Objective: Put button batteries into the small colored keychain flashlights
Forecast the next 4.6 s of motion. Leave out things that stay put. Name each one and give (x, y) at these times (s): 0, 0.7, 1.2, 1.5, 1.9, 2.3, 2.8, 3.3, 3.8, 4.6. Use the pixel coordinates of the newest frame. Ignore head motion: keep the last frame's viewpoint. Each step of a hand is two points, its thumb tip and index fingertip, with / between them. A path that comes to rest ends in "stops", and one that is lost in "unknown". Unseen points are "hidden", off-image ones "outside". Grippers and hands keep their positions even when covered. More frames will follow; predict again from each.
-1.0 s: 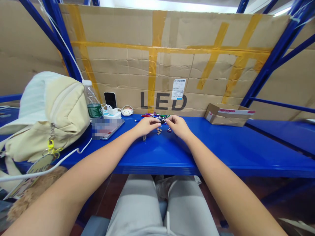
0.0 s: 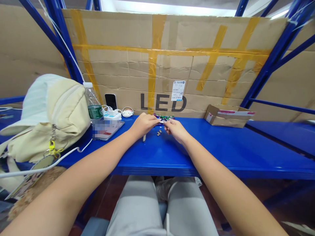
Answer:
black flashlight body: (158, 121) (155, 121) (159, 122) (156, 120) (156, 120) (149, 126) (152, 124) (151, 123) (155, 122) (153, 125)
black flashlight cap with clip: (164, 123) (163, 121) (165, 123) (163, 120) (165, 120) (181, 133) (181, 131) (180, 130) (163, 124) (166, 123)
left hand: (158, 124)/(161, 122) (159, 124)/(159, 121) (161, 125)/(161, 123) (161, 122)/(161, 120) (160, 121)/(161, 114) (152, 129)/(152, 125) (157, 128)/(157, 122) (155, 123)/(157, 125) (159, 121)/(157, 127) (159, 124)/(156, 130)
right hand: (162, 121)/(161, 124) (162, 120)/(165, 126) (164, 117)/(164, 129) (163, 117)/(165, 127) (166, 114)/(168, 128) (178, 122)/(180, 120) (168, 123)/(169, 123) (178, 128)/(179, 125) (163, 125)/(162, 126) (161, 127)/(162, 124)

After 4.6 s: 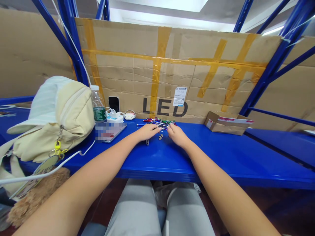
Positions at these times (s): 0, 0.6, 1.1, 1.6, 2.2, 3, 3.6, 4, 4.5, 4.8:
right hand: (163, 131)/(164, 128) (156, 134)/(156, 131) (163, 129)/(163, 126) (159, 134)/(160, 130) (162, 132)/(162, 128) unknown

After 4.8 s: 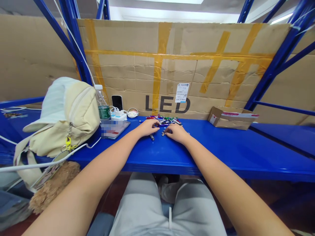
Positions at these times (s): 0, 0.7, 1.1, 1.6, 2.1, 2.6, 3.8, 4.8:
right hand: (165, 133)/(164, 129) (165, 127)/(164, 126) (167, 127)/(164, 126) (166, 128)/(163, 126) (167, 129)/(162, 127) (166, 131)/(161, 129) (165, 133)/(165, 129) (165, 127)/(163, 126)

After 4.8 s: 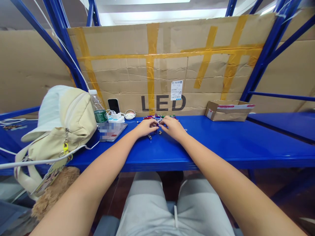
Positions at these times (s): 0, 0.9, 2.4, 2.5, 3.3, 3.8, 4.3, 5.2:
purple flashlight body: (155, 125) (154, 125) (154, 125) (154, 125) (154, 125) (154, 126) (155, 127) (160, 130)
left hand: (158, 128)/(159, 126) (157, 129)/(158, 126) (158, 129)/(159, 126) (158, 129)/(159, 126) (158, 129)/(159, 126) (158, 129)/(159, 126) (159, 130)/(161, 128) (163, 132)/(165, 131)
right hand: (161, 125)/(160, 125) (161, 133)/(160, 131) (172, 125)/(173, 122) (169, 128)/(169, 125) (171, 126)/(171, 123) (175, 130)/(175, 128) (168, 126)/(167, 126) (166, 132)/(165, 129)

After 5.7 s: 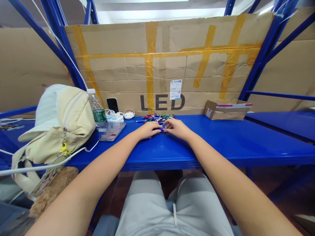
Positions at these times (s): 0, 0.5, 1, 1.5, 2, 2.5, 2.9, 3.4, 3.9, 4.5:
purple flashlight body: (160, 129) (161, 128) (160, 127) (162, 127) (161, 127) (163, 130) (162, 127) (156, 123) (158, 122) (156, 121)
left hand: (161, 131)/(164, 130) (161, 129)/(165, 130) (163, 123)/(158, 126) (163, 124)/(160, 127) (161, 121)/(160, 119) (160, 128)/(158, 129) (161, 129)/(161, 129) (159, 125)/(158, 127) (161, 123)/(160, 125) (159, 121)/(159, 124)

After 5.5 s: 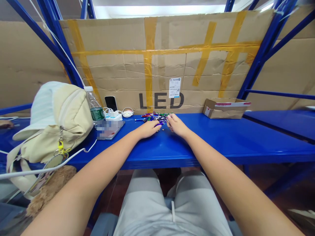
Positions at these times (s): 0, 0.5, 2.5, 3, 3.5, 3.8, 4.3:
silver flashlight body: (148, 134) (148, 134) (148, 134) (148, 134) (146, 128) (152, 122) (151, 123)
left hand: (162, 126)/(161, 128) (164, 123)/(164, 129) (149, 119)/(148, 118) (147, 125)/(147, 125) (153, 132)/(148, 133) (157, 124)/(155, 125) (155, 129)/(156, 125)
right hand: (167, 116)/(168, 121) (166, 116)/(166, 121) (169, 121)/(170, 118) (177, 123)/(179, 121) (163, 130)/(161, 128) (163, 130)/(162, 126) (163, 131)/(164, 131)

